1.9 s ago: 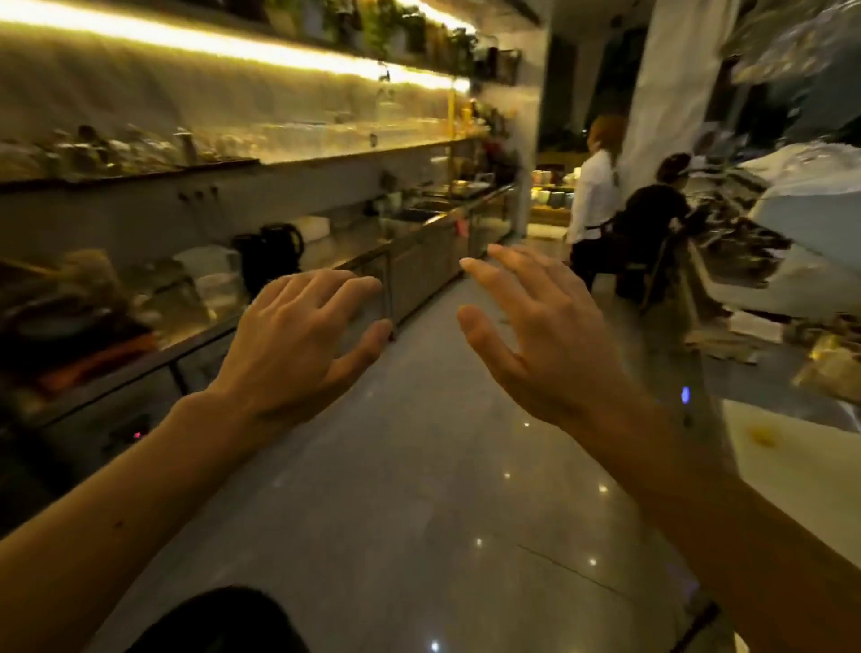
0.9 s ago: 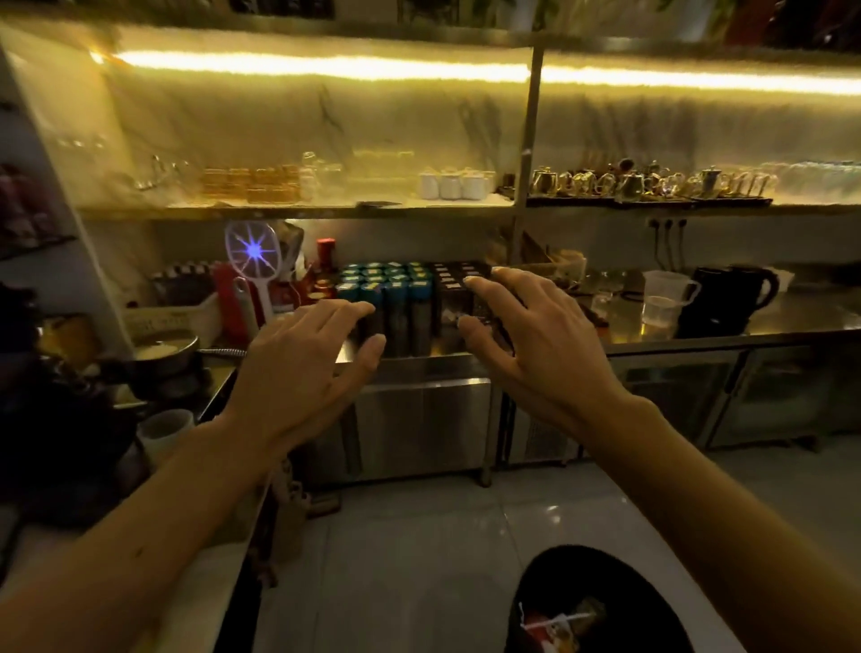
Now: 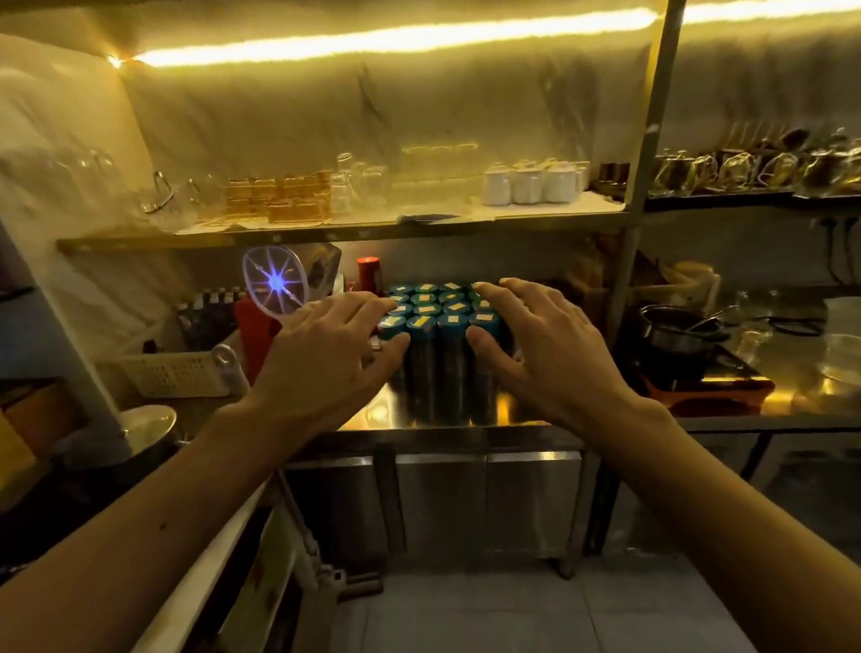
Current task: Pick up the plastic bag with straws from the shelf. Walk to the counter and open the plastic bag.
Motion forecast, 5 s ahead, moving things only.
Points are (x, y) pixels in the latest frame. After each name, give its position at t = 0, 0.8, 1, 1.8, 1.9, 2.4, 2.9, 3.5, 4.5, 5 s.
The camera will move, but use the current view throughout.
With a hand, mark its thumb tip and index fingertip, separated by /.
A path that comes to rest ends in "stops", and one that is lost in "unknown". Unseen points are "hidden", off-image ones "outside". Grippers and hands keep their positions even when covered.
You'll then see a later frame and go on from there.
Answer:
clear plastic zip bag: (430, 217) (430, 217) (430, 217) (450, 208) (451, 208) (444, 199) (457, 224) (649, 320) hidden hidden
bunch of black straws: (428, 218) (428, 218) (428, 218) (445, 213) (447, 213) (441, 203) (456, 239) (624, 349) hidden hidden
left hand: (402, 334)/(390, 304) (433, 246)/(425, 219) (438, 246)/(428, 213) (442, 227)/(433, 208) (438, 223)/(432, 206) (427, 215)/(432, 200) (449, 263)/(442, 259) (616, 375)/(617, 376) unknown
right hand: (474, 328)/(481, 281) (463, 244)/(469, 209) (462, 239)/(465, 204) (482, 214)/(470, 209) (482, 207)/(470, 202) (473, 183)/(468, 177) (470, 191)/(477, 179) (733, 328)/(844, 319) unknown

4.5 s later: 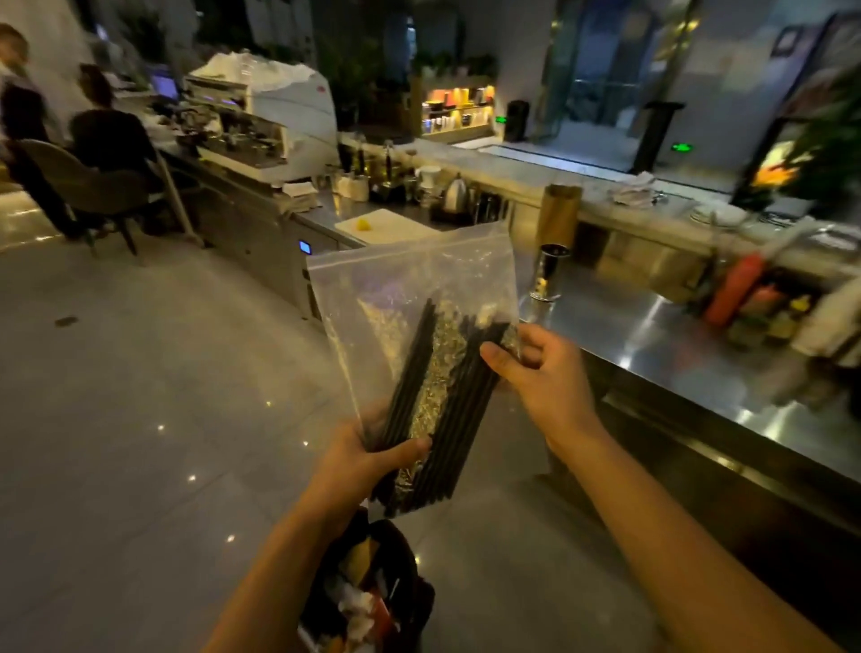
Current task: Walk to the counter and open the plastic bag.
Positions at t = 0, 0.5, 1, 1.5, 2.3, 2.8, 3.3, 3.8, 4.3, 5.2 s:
clear plastic zip bag: (428, 361) (492, 338) (559, 284) (555, 264) (519, 232) (542, 216) (540, 222) (520, 214) (514, 218) (514, 222)
bunch of black straws: (437, 407) (502, 373) (568, 309) (560, 275) (517, 238) (551, 227) (544, 235) hidden hidden hidden
left hand: (426, 447)/(426, 408) (498, 415)/(482, 383) (542, 304)/(526, 302) (522, 273)/(521, 278) (504, 234)/(499, 226) (534, 210)/(529, 223) (526, 226)/(529, 229) (514, 219)/(516, 222) stops
right hand: (484, 348)/(488, 328) (540, 324)/(538, 335) (590, 285)/(592, 288) (583, 233)/(585, 212) (530, 216)/(526, 222) (537, 222)/(539, 220) (528, 230)/(527, 233) (517, 217)/(515, 225) (510, 219)/(509, 222) (510, 212)/(509, 225)

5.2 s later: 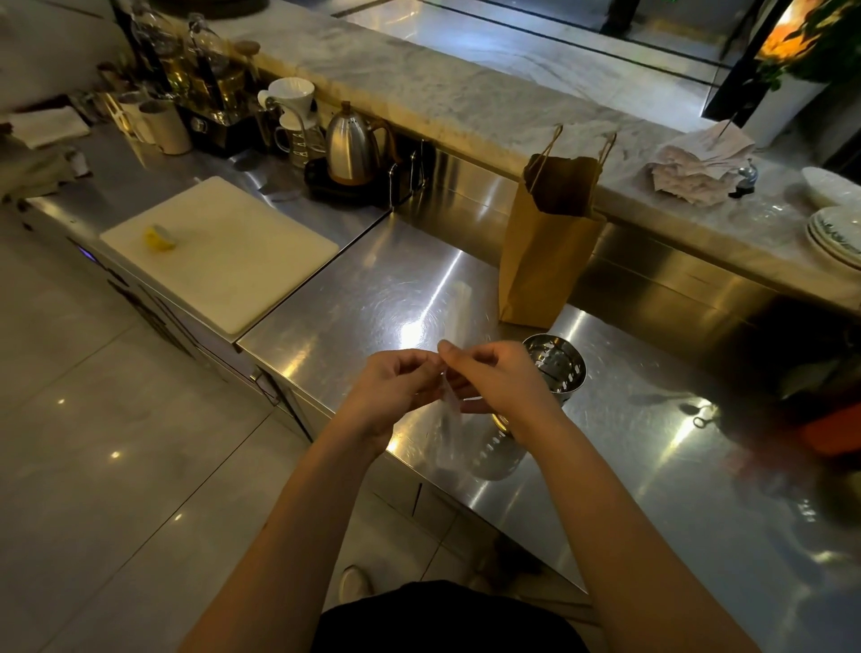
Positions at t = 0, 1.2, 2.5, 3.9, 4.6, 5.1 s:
clear plastic zip bag: (453, 397) (446, 406) (471, 355) (456, 369) (447, 352) (454, 356)
bunch of black straws: hidden (444, 459) (467, 414) (442, 392) (437, 382) (448, 392)
left hand: (438, 360)/(453, 365) (439, 330)/(451, 361) (466, 308)/(474, 328) (382, 323)/(390, 311) (395, 319)/(407, 307) (403, 311)/(408, 293)
right hand: (441, 345)/(440, 368) (453, 335)/(444, 355) (479, 301)/(478, 331) (530, 310)/(532, 333) (493, 320)/(503, 319) (491, 339)/(492, 310)

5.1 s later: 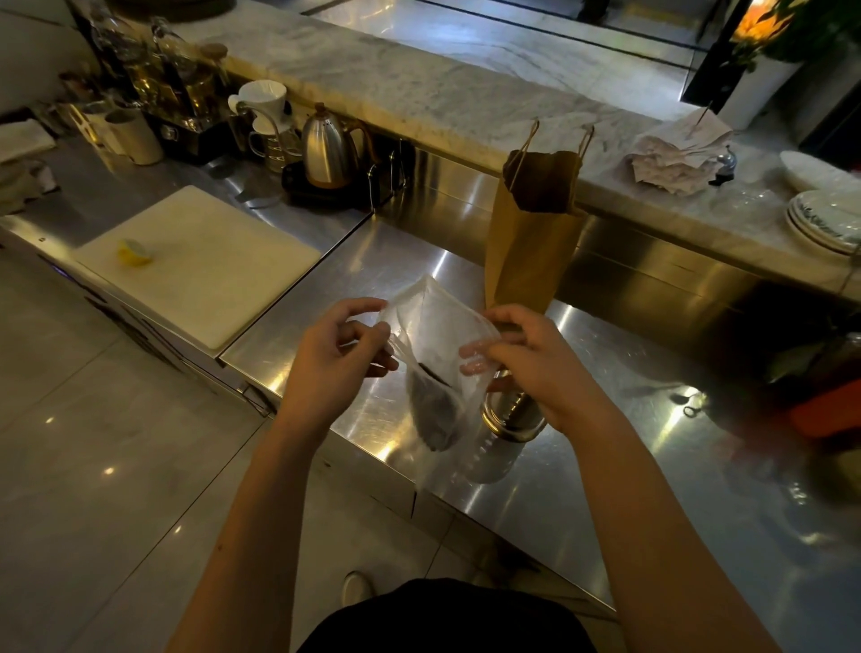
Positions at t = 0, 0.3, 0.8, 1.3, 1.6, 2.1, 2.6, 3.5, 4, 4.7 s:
clear plastic zip bag: (437, 366) (458, 362) (486, 386) (446, 348) (417, 327) (375, 331) (332, 362) (493, 344) (508, 335) (509, 350)
bunch of black straws: (433, 404) (467, 396) (489, 423) (443, 392) (421, 371) (373, 377) (335, 422) (451, 369) (486, 367) (513, 410)
left hand: (383, 323)/(387, 304) (385, 349)/(385, 310) (451, 417)/(441, 340) (410, 359)/(400, 366) (384, 342)/(382, 344) (356, 345)/(377, 340) (315, 373)/(357, 358) (484, 373)/(473, 338) (516, 374)/(500, 336) (503, 381)/(499, 371)
right hand: (474, 346)/(474, 317) (501, 315)/(483, 303) (505, 323)/(484, 318) (548, 280)/(510, 288) (483, 333)/(478, 325) (420, 315)/(404, 320) (383, 344)/(361, 350) (553, 364)/(548, 355) (576, 352)/(571, 340) (622, 358)/(626, 338)

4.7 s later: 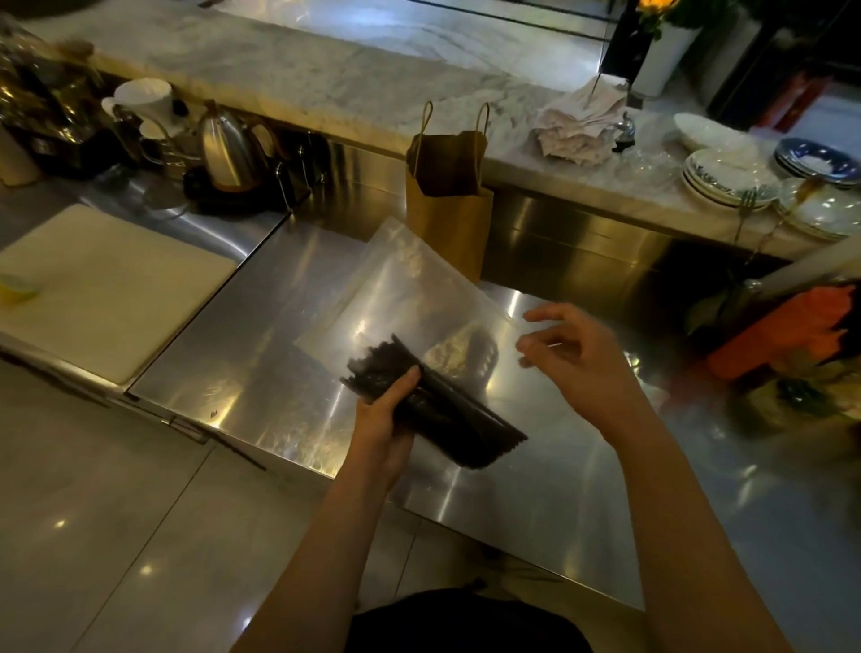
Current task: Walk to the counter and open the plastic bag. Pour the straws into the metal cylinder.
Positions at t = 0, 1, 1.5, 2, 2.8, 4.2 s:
clear plastic zip bag: (424, 343) (587, 323) (628, 329) (626, 318) (603, 305) (606, 284)
bunch of black straws: (435, 404) (594, 370) (645, 371) (648, 359) (617, 348) (626, 332)
left hand: (420, 376)/(417, 366) (458, 348)/(457, 336) (441, 339)/(469, 331) (410, 330)/(432, 320) (421, 303)/(459, 307) (424, 305)/(458, 308)
right hand: (525, 338)/(529, 317) (638, 393)/(631, 351) (677, 380)/(674, 343) (683, 364)/(680, 330) (670, 338)/(667, 315) (675, 319)/(672, 297)

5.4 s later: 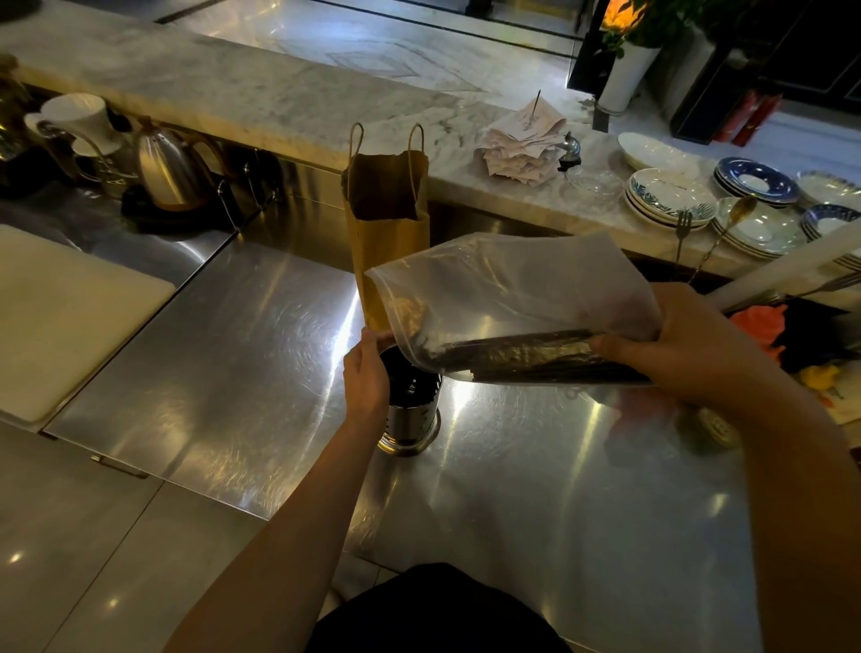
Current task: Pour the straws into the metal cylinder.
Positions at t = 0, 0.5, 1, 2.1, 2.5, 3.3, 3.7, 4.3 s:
clear plastic zip bag: (518, 310) (506, 308) (489, 312) (457, 286) (443, 283) (423, 280) (404, 277) (390, 284)
bunch of black straws: (538, 358) (536, 359) (512, 362) (501, 340) (495, 341) (458, 351) (437, 348) (408, 360)
left hand: (365, 332)/(399, 336) (364, 330)/(389, 336) (371, 332)/(394, 338) (369, 347)/(400, 353) (364, 348)/(395, 350) (373, 350)/(400, 349) (366, 355)/(394, 349) (368, 357)/(390, 345)
right hand: (587, 341)/(590, 325) (577, 337)/(581, 322) (560, 332)/(565, 321) (508, 292)/(495, 254) (501, 288)/(488, 251) (471, 288)/(467, 246) (483, 293)/(492, 262) (438, 307)/(425, 312)

